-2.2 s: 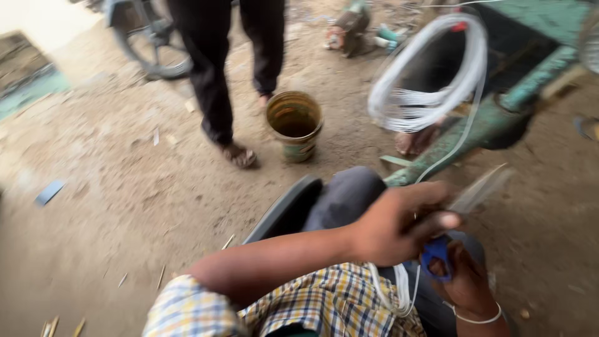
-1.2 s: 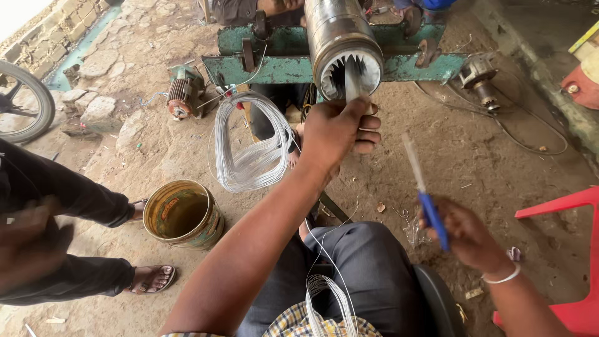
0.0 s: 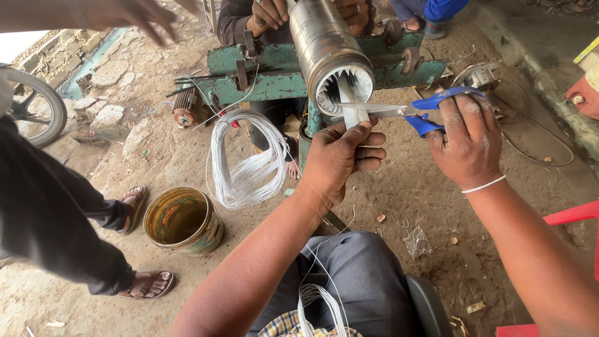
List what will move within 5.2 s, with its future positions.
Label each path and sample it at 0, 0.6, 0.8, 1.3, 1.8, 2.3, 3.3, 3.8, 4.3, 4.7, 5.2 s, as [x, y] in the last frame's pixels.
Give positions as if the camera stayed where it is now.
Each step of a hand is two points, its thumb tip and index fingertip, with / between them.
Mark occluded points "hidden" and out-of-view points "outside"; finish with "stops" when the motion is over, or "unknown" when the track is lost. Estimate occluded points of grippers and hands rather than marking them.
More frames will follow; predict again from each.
blue-handled scissors: [416, 110] [408, 106] [412, 107] [423, 250] [426, 304] [524, 54] [422, 43] [540, 63] [437, 95] [390, 101] [386, 98]
translucent insulation paper strip: [352, 103] [351, 99] [351, 93] [340, 102] stops
left hand: [365, 122]/[375, 123] [366, 119]/[376, 121] [363, 122]/[377, 124] [318, 204]/[310, 204] [346, 146]/[335, 76] [367, 125]/[327, 37] [325, 123]/[317, 97] [332, 124]/[328, 112] [326, 142]/[331, 118] [327, 142]/[329, 119] [328, 139]/[325, 125]
right hand: [437, 127]/[442, 94] [433, 122]/[437, 89] [438, 116]/[439, 95] [428, 276]/[428, 263] [424, 320]/[433, 311] [552, 76]/[541, 61] [441, 62]/[418, 44] [500, 94]/[500, 72] [464, 92]/[472, 56] [407, 93]/[425, 59] [434, 85]/[422, 73]

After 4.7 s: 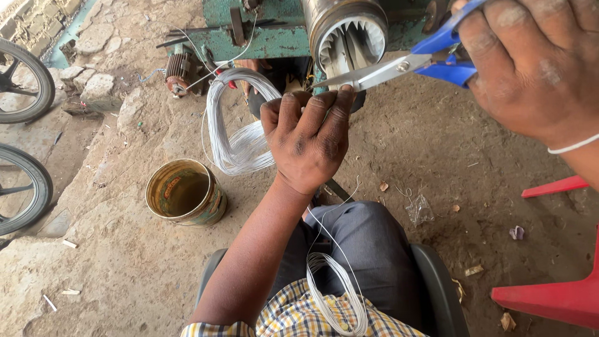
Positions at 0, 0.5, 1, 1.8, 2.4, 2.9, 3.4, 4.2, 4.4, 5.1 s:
blue-handled scissors: [421, 62] [413, 58] [522, 4] [452, 15] stops
translucent insulation paper strip: [363, 54] [363, 54] [363, 54] [357, 69] [367, 67] [361, 74] [357, 76] [360, 64] stops
left hand: [342, 110]/[348, 83] [345, 107]/[342, 91] [297, 132]/[293, 113] [340, 78]/[322, 42] [334, 85]/[319, 66] [354, 117]/[347, 80] [338, 121]/[336, 85] [326, 103]/[293, 69] [330, 79]/[310, 47] [324, 177]/[324, 161]
right hand: [443, 51]/[472, 6] [472, 42]/[460, 26] [512, 14]/[501, 0] [372, 81]/[389, 34] [393, 59]/[388, 41] [382, 67]/[379, 53] [383, 68]/[375, 59] [357, 79]/[374, 50] [358, 77]/[373, 45] [412, 102]/[431, 68]

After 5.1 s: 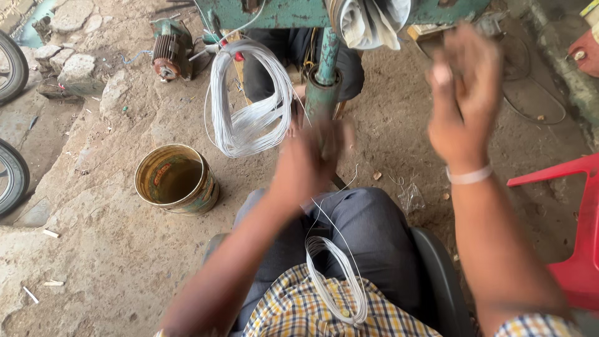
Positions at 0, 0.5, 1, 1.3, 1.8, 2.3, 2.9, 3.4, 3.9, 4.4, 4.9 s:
white wire coil tied with string: [336, 280] [338, 279] [339, 265] [348, 233] [361, 234] [378, 276] [379, 278] [361, 234] [371, 230] [381, 225] [385, 261]
left hand: [334, 156]/[334, 139] [358, 306]/[358, 286] [337, 265]/[332, 263] [357, 214]/[350, 202] [361, 235]/[362, 222] [372, 283]/[369, 267] [380, 282]/[374, 271] [359, 261]/[354, 249] [359, 194]/[366, 196] [385, 243]/[380, 232] [378, 285]/[377, 271]
right hand: [434, 74]/[454, 38] [399, 172]/[397, 162] [382, 218]/[373, 207] [370, 202]/[369, 187] [384, 226]/[384, 214] [392, 271]/[396, 263] [401, 283]/[400, 270] [429, 221]/[434, 202] [416, 235]/[421, 227] [428, 242]/[429, 225] [398, 281]/[394, 268]

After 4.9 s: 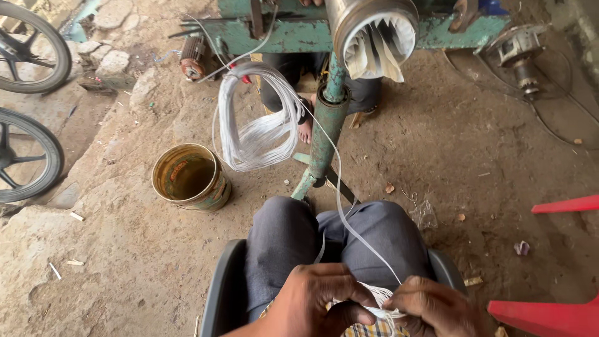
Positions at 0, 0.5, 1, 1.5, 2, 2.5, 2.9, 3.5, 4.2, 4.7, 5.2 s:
white wire coil tied with string: [376, 302] [386, 313] [376, 239] [391, 248] [401, 243] [396, 205] [442, 231] [416, 227] [413, 221] [409, 209] [426, 200]
left hand: [369, 322]/[370, 307] [384, 308]/[379, 296] [395, 208]/[393, 202] [397, 231]/[404, 229] [407, 201]/[399, 199] [370, 99]/[373, 109] [357, 125]/[379, 81] [360, 129]/[384, 85] [360, 120]/[378, 80] [362, 102]/[365, 72] [361, 116]/[368, 77]
right hand: [393, 316]/[391, 301] [405, 297]/[397, 287] [410, 203]/[400, 198] [433, 227]/[408, 210] [443, 203]/[407, 204] [415, 144]/[421, 129] [412, 122]/[410, 95] [411, 123]/[411, 94] [410, 116]/[412, 89] [399, 92]/[406, 82] [403, 95]/[412, 88]

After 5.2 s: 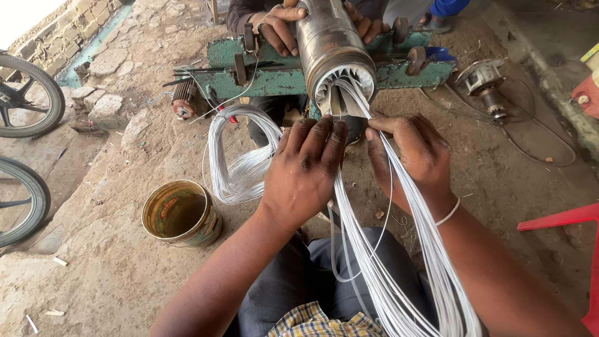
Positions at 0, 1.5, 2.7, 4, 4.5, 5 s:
white wire coil tied with string: [398, 225] [367, 213] [348, 203] [346, 175] [345, 164] [342, 153]
left hand: [335, 151]/[337, 118] [326, 152]/[320, 137] [304, 171]/[318, 145] [313, 155]/[325, 136] [312, 159]/[323, 141] [315, 155]/[327, 139]
right hand: [370, 132]/[375, 126] [359, 141]/[362, 131] [368, 161]/[356, 138] [372, 160]/[354, 137] [369, 162]/[356, 145] [370, 158]/[359, 139]

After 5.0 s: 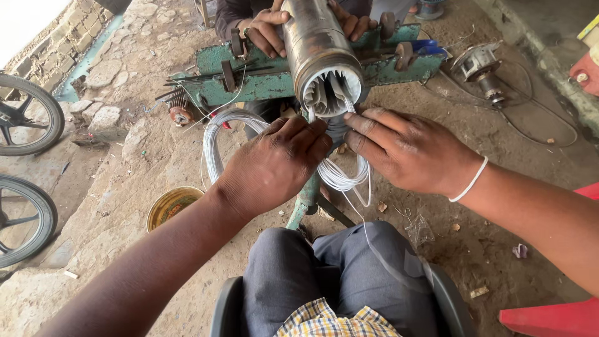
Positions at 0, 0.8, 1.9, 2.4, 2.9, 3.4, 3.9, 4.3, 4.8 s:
white wire coil tied with string: [341, 150] [337, 145] [334, 128] [331, 125] [341, 121] [339, 113] [336, 120] [341, 113] [345, 110]
left hand: [313, 154]/[324, 137] [313, 169]/[324, 147] [322, 148]/[331, 130] [312, 137]/[326, 129] [327, 143]/[334, 130] [325, 132]/[326, 126] [324, 131]/[323, 125] [333, 132]/[332, 113] [313, 192]/[337, 164]
right hand: [369, 153]/[357, 135] [369, 157]/[358, 139] [358, 142]/[353, 123] [348, 148]/[347, 126] [361, 133]/[356, 116] [354, 130]/[352, 120] [353, 134]/[353, 128] [346, 174]/[352, 149] [356, 179]/[350, 177]

